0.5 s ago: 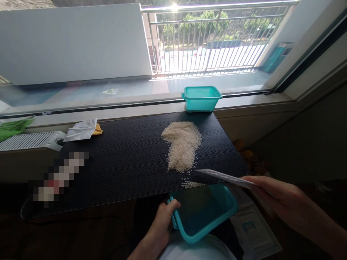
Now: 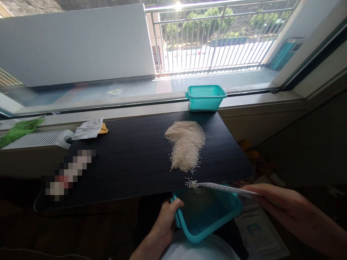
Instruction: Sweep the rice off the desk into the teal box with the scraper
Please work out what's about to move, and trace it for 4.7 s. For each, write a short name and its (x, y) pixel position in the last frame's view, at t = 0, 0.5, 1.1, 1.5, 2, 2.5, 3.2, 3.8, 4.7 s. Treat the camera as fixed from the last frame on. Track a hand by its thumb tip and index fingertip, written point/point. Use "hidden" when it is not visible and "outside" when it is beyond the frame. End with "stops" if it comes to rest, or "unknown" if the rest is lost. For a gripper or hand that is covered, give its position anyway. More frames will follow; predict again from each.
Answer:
white slotted scraper: (226, 189) (207, 179) (222, 162) (224, 187) (231, 180) (217, 185) (205, 182) (221, 150) (225, 173)
right hand: (250, 195)/(236, 189) (235, 186)/(223, 183) (243, 165)/(234, 163) (248, 191)/(236, 188) (257, 191)/(246, 184) (239, 188)/(228, 185) (231, 190)/(219, 182) (239, 153)/(233, 151) (250, 182)/(239, 175)

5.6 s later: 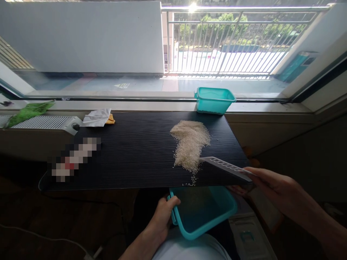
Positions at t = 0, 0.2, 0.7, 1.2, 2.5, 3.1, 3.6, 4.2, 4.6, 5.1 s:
white slotted scraper: (226, 169) (223, 181) (227, 162) (223, 176) (203, 183) (217, 181) (224, 158) (224, 191) (223, 187) (213, 166)
right hand: (250, 177)/(240, 171) (252, 192)/(240, 186) (249, 171)/(240, 166) (248, 186)/(237, 180) (230, 189)/(218, 185) (247, 185)/(235, 181) (245, 164)/(237, 161) (255, 199)/(240, 195) (251, 190)/(238, 186) (232, 169)/(223, 167)

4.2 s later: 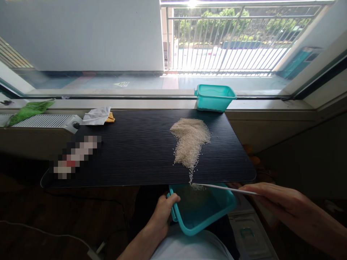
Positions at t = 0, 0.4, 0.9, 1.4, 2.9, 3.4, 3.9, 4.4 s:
white slotted scraper: (223, 188) (223, 183) (213, 163) (216, 184) (210, 182) (198, 176) (203, 184) (201, 162)
right hand: (254, 195)/(239, 192) (251, 187)/(238, 182) (231, 166)/(223, 164) (246, 189)/(233, 185) (239, 186)/(227, 182) (223, 178)/(213, 175) (230, 187)/(219, 184) (223, 163)/(213, 162)

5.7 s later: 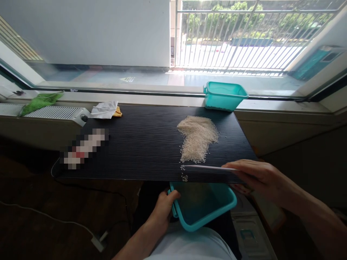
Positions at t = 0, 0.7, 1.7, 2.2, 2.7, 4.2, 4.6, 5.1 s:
white slotted scraper: (210, 170) (204, 172) (216, 173) (219, 176) (210, 176) (214, 168) (236, 173) (246, 186)
right hand: (235, 172)/(223, 170) (233, 177)/(219, 174) (244, 175)/(232, 172) (246, 180)/(234, 176) (237, 178)/(224, 175) (242, 174)/(229, 170) (266, 186)/(253, 177) (281, 202)/(263, 191)

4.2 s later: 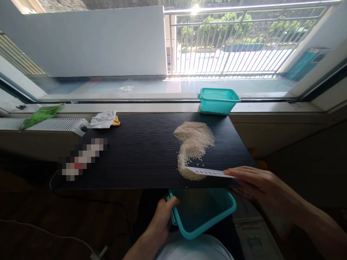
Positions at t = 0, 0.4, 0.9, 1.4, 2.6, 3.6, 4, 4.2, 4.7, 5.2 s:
white slotted scraper: (209, 173) (231, 177) (241, 189) (240, 183) (232, 179) (228, 173) (231, 194) (232, 187) (226, 179) (230, 178)
right hand: (235, 178)/(224, 174) (261, 188)/(248, 180) (275, 204)/(258, 194) (275, 199)/(258, 190) (258, 186)/(245, 181) (253, 179)/(241, 176) (264, 205)/(248, 197) (262, 196)/(246, 189) (251, 187)/(239, 182) (259, 189)/(245, 184)

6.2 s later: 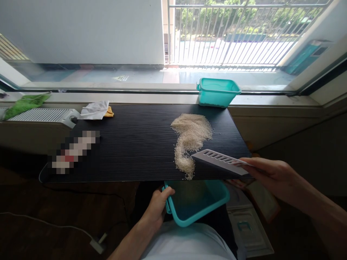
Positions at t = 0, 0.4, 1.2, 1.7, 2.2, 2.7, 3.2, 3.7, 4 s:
white slotted scraper: (221, 162) (218, 171) (222, 177) (223, 184) (214, 167) (217, 164) (217, 181) stops
right hand: (243, 168)/(233, 164) (243, 179)/(232, 175) (248, 183)/(237, 179) (249, 191)/(236, 186) (240, 173)/(229, 168) (242, 173)/(231, 168) (246, 189)/(232, 185) (242, 183)/(230, 178) (244, 185)/(232, 182)

